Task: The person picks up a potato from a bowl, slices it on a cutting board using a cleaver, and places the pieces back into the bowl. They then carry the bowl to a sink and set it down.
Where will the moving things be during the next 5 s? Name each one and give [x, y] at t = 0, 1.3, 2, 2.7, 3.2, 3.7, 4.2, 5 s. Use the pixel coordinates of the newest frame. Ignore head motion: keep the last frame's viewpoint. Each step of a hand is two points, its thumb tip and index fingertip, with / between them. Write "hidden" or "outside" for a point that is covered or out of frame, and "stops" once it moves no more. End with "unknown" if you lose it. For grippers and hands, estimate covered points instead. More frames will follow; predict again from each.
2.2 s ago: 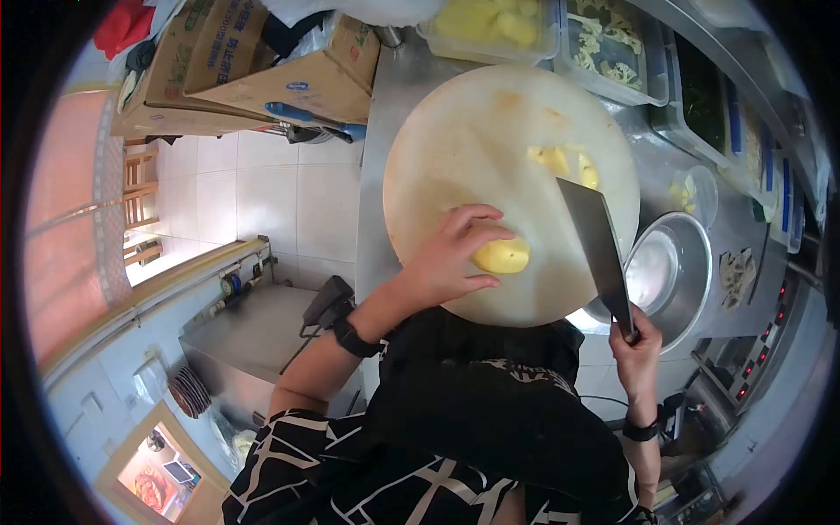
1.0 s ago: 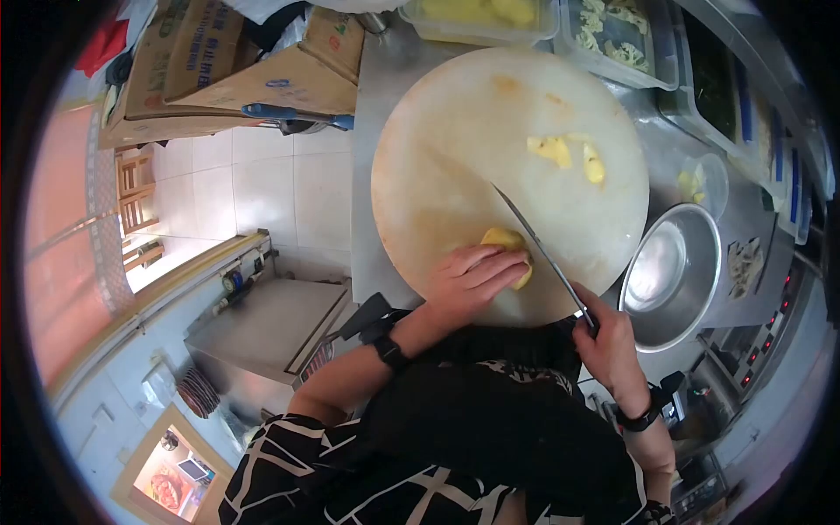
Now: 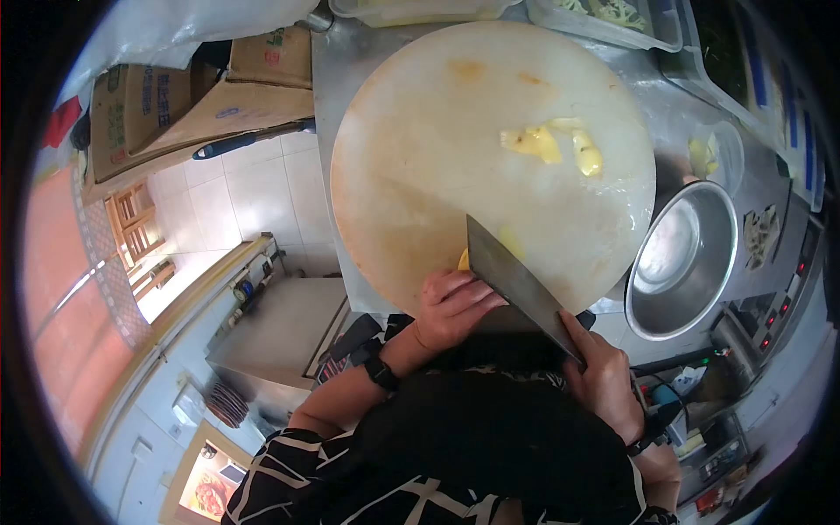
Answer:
steel cleaver: [514, 280] [519, 307] [514, 300] [503, 276] [619, 285] [644, 280] [585, 279] [525, 293]
peeled potato: [467, 262] [477, 263] [471, 263] [468, 268] [497, 299] [497, 299] [496, 285] [483, 279]
small bunch of potato slices: [511, 243] [511, 243] [511, 243] [511, 243] [526, 260] outside hidden hidden
left hand: [491, 304]/[494, 299] [484, 305]/[488, 297] [487, 306]/[492, 298] [490, 301]/[499, 295] [523, 253]/[532, 227] [494, 136]/[474, 54] [505, 293]/[499, 246] [484, 305]/[503, 298]
right hand: [571, 368]/[567, 310] [577, 385]/[574, 332] [569, 382]/[568, 325] [558, 362]/[555, 309] [607, 369]/[605, 351] [625, 356]/[621, 368] [598, 360]/[597, 339] [578, 369]/[574, 326]

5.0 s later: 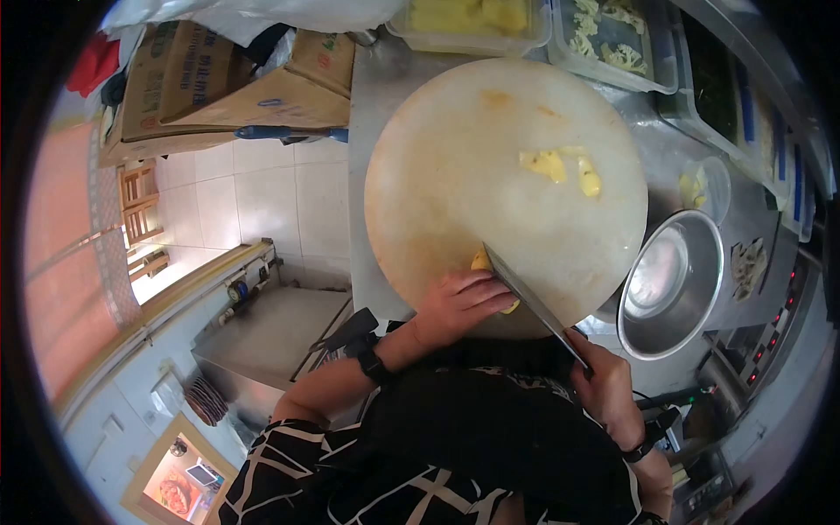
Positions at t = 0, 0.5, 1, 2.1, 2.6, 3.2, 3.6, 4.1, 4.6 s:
steel cleaver: [529, 298] [510, 309] [507, 278] [509, 277] [504, 290] [500, 288] [501, 286] [542, 280] [627, 313]
peeled potato: [493, 280] [495, 271] [489, 280] [490, 271] [485, 277] [489, 280] [486, 277] [501, 300] [495, 296]
bunch of potato slices: hidden hidden [509, 258] [509, 258] [509, 258] [509, 258] [509, 258] [509, 258] [534, 279]
left hand: [492, 305]/[511, 297] [473, 320]/[486, 308] [494, 308]/[506, 296] [487, 308]/[502, 297] [486, 311]/[500, 299] [482, 310]/[498, 298] [484, 311]/[499, 300] [492, 304]/[508, 289] [521, 270]/[530, 260]
right hand: [575, 371]/[573, 328] [566, 386]/[564, 329] [558, 363]/[557, 310] [550, 370]/[551, 322] [550, 380]/[548, 332] [552, 367]/[544, 333] [547, 379]/[544, 332] [561, 363]/[561, 335] [604, 383]/[600, 392]

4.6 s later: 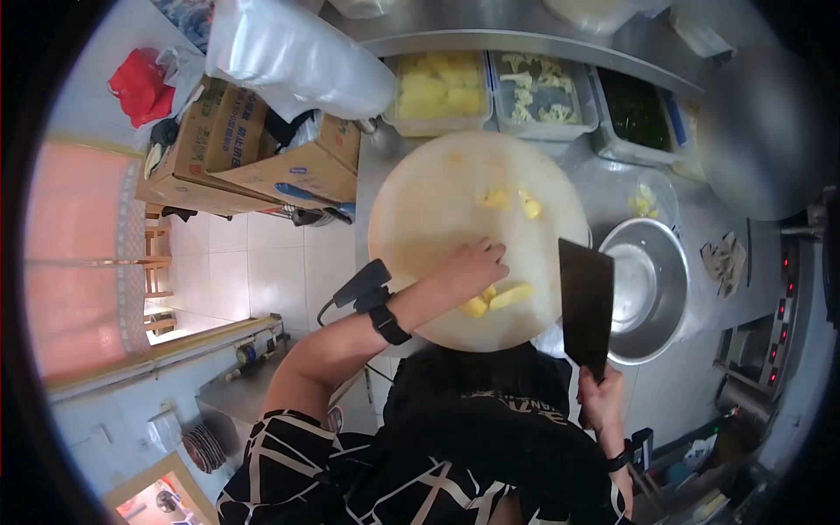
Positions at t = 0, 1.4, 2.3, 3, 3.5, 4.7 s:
steel cleaver: [587, 302] [590, 299] [514, 274] [496, 302] [496, 307] [495, 288]
peeled potato: [474, 306] [474, 306] [475, 282] [492, 290] [490, 296] [477, 283]
left hand: [488, 281]/[493, 271] [468, 282]/[483, 248] [468, 301]/[488, 277] [477, 329]/[482, 312] [470, 336]/[480, 318] [483, 307]/[488, 293]
right hand: [583, 369]/[582, 380] [592, 363]/[589, 367] [547, 331]/[546, 304] [561, 353]/[544, 302] [565, 354]/[544, 305] [549, 337]/[534, 299]

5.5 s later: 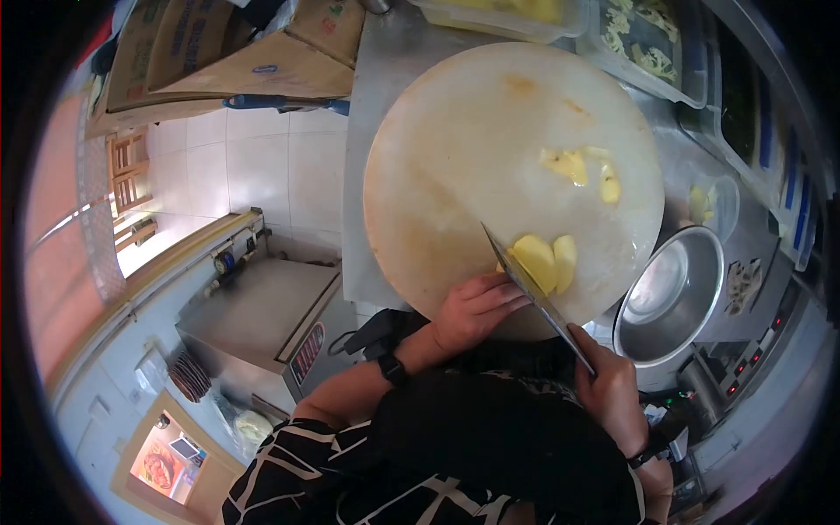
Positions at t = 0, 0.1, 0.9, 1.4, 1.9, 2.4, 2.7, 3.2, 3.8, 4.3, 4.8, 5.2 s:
steel cleaver: [529, 286] [521, 272] [529, 293] [528, 290] [532, 295] [528, 282] [519, 273] [525, 292] [526, 297] [534, 319] [530, 320] [521, 291]
left hand: [509, 309]/[524, 294] [510, 309]/[527, 294] [506, 310]/[523, 298] [504, 311]/[523, 298] [506, 308]/[520, 298] [502, 310]/[520, 297] [502, 311]/[521, 297] [500, 311]/[517, 296] [500, 311]/[516, 300] [495, 315]/[511, 305] [488, 316]/[501, 307] [493, 314]/[514, 304]
right hand: [585, 364]/[575, 328] [571, 354]/[568, 309] [581, 377]/[576, 334] [577, 373]/[574, 331] [587, 373]/[576, 342] [570, 372]/[569, 328] [565, 358]/[560, 315] [581, 371]/[571, 341] [574, 385]/[571, 339] [581, 397]/[580, 351] [583, 399]/[578, 354] [567, 369]/[567, 322]

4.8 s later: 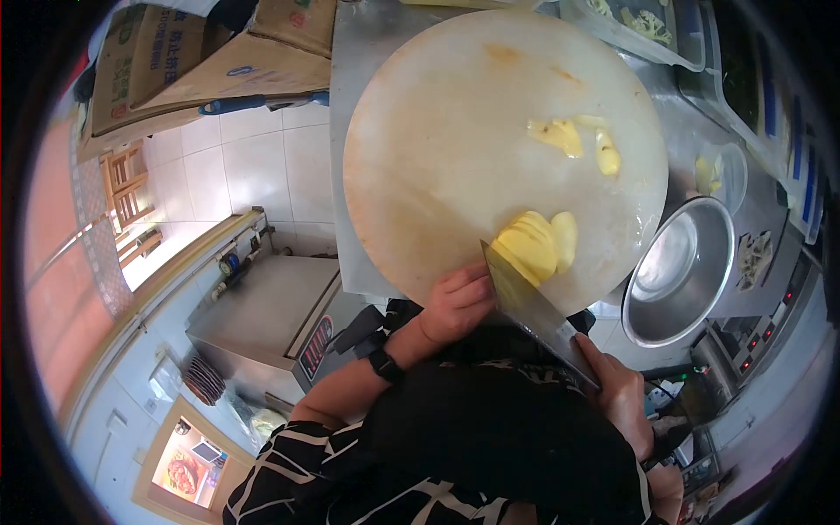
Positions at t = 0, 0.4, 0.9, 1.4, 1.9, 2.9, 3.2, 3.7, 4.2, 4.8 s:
steel cleaver: [530, 304] [519, 274] [531, 304] [520, 271] [529, 308] [542, 296] [531, 295] [524, 308] [522, 309] [521, 299]
left hand: [485, 302]/[497, 292] [490, 299]/[510, 289] [487, 302]/[496, 293] [498, 298]/[519, 288] [487, 301]/[497, 292] [498, 298]/[503, 292] [499, 274]/[495, 271] [493, 278]/[494, 272] [493, 279]/[493, 271] [490, 278]/[486, 273]
right hand: [590, 386]/[582, 339] [572, 355]/[569, 305] [592, 385]/[583, 340] [570, 352]/[568, 309] [582, 390]/[583, 338] [587, 381]/[589, 334] [578, 377]/[578, 335] [577, 386]/[575, 342] [578, 390]/[575, 337] [570, 379]/[571, 338]

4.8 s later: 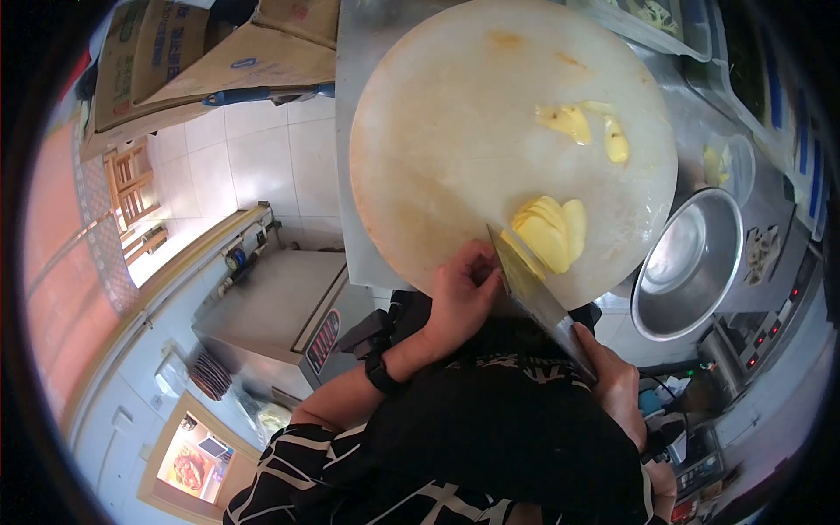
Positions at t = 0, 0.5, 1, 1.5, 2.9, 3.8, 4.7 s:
steel cleaver: [532, 289] [532, 284] [530, 278] [524, 247] [528, 254] [663, 267] [687, 278]
large bunch of potato slices: [550, 232] [550, 232] [550, 232] [550, 232] [550, 232] [555, 270] outside
left hand: [500, 268]/[496, 262] [507, 265]/[502, 261] [505, 265]/[499, 260] [513, 267]/[506, 266] [512, 269]/[506, 266] [507, 258]/[549, 217] outside
right hand: [580, 372]/[582, 329] [581, 371]/[576, 323] [576, 367]/[573, 317] [564, 341]/[561, 298] [564, 355]/[563, 315] [630, 362]/[626, 386] [650, 360]/[650, 372]

